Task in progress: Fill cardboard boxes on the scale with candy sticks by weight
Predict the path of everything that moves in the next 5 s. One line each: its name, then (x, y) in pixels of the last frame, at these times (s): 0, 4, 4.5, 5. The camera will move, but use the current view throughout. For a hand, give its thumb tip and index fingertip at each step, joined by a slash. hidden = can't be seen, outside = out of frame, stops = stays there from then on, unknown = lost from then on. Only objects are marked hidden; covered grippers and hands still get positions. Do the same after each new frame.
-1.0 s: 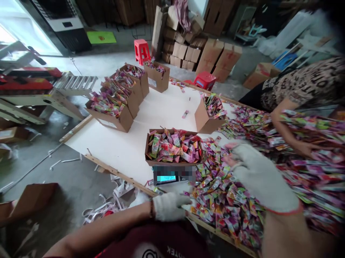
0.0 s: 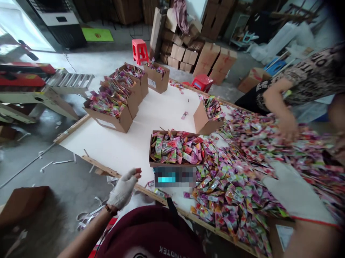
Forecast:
cardboard box of candy sticks: hidden hidden outside (205, 163)

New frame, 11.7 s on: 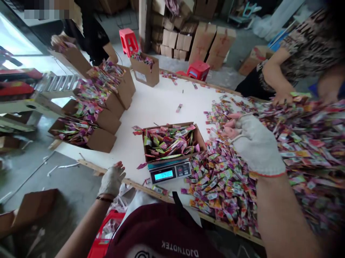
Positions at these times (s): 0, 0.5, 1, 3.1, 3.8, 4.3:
handful of candy sticks: hidden hidden hidden hidden (199, 131) (244, 145)
left hand: (118, 166)/(121, 162) (114, 176)/(117, 173) (129, 168)/(130, 165) (128, 179)/(131, 178) (123, 185)/(126, 183) (130, 178)/(133, 175)
right hand: (226, 128)/(227, 119) (185, 134)/(186, 122) (192, 141)/(187, 140) unknown

